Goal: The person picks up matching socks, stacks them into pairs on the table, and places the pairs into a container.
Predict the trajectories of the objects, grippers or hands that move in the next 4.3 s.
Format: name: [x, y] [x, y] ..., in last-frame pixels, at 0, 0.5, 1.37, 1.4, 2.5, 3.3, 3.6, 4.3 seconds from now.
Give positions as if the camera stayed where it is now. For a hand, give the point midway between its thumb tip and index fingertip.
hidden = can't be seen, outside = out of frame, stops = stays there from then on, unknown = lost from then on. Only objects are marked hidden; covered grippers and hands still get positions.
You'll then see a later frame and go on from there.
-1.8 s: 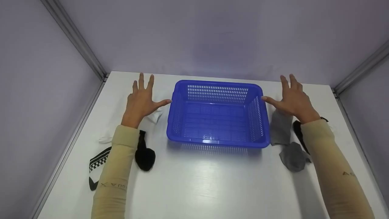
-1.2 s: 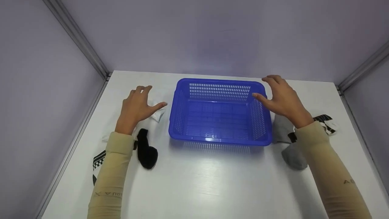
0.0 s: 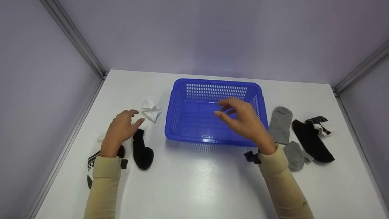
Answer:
black ankle sock: [142, 151] [142, 151] [143, 154] [142, 153] [158, 150] [200, 170] [212, 169] [212, 166]
left hand: [142, 115] [141, 125] [140, 140] [140, 140] [157, 138] [184, 156] [195, 161] [193, 166]
right hand: [216, 109] [194, 128] [156, 151] [155, 151] [161, 149] [204, 162] [227, 160] [232, 162]

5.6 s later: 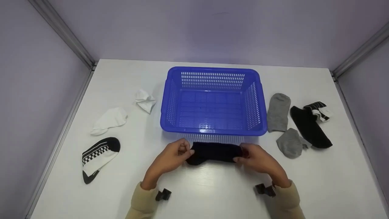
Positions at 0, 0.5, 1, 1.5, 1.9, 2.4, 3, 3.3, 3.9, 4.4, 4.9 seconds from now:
black ankle sock: [215, 152] [211, 156] [216, 157] [214, 157] [214, 155] [214, 156] [216, 156] [222, 156] [210, 154] stops
left hand: [192, 151] [188, 145] [203, 153] [201, 154] [203, 153] [203, 152] [204, 150] [217, 149] [262, 157] [292, 133] [306, 133]
right hand: [239, 157] [237, 156] [233, 145] [235, 154] [230, 155] [230, 157] [231, 156] [239, 151] [273, 141] [303, 133] [317, 129]

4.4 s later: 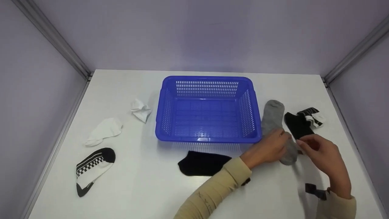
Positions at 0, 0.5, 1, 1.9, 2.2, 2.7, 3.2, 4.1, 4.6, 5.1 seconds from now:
black ankle sock: [299, 128] [304, 130] [303, 140] [304, 140] [302, 139] [258, 159] [218, 162] [215, 164] [213, 163] [212, 160]
left hand: [287, 140] [300, 139] [298, 142] [295, 140] [299, 141] [257, 161] [212, 158] [205, 159] [202, 158] [200, 150]
right hand: [297, 139] [311, 135] [315, 143] [303, 142] [304, 138] [261, 153] [238, 161] [226, 160] [228, 159] [228, 155]

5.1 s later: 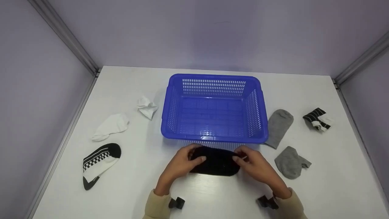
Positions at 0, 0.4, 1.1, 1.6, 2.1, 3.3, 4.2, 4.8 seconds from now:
black ankle sock: hidden hidden hidden hidden hidden [217, 166] [223, 144] [220, 115]
black ankle sock: [216, 161] [215, 160] [212, 162] [212, 162] [213, 162] [217, 162] [223, 140] [220, 112]
left hand: [205, 150] [197, 148] [196, 157] [195, 157] [195, 156] [200, 155] [203, 133] [200, 107]
right hand: [233, 156] [236, 154] [233, 165] [233, 162] [232, 159] [238, 159] [247, 136] [243, 107]

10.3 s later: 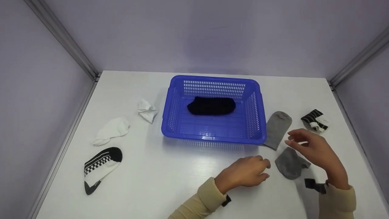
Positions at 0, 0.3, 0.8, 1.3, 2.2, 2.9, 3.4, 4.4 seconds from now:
gray ankle sock: [290, 164] [289, 163] [285, 165] [266, 163] [229, 165] [227, 166] [228, 164] [223, 162]
left hand: [268, 170] [274, 160] [277, 161] [264, 157] [219, 155] [226, 161] [223, 165] [208, 157]
right hand: [286, 137] [298, 152] [284, 160] [270, 157] [239, 156] [232, 164] [235, 156] [238, 161]

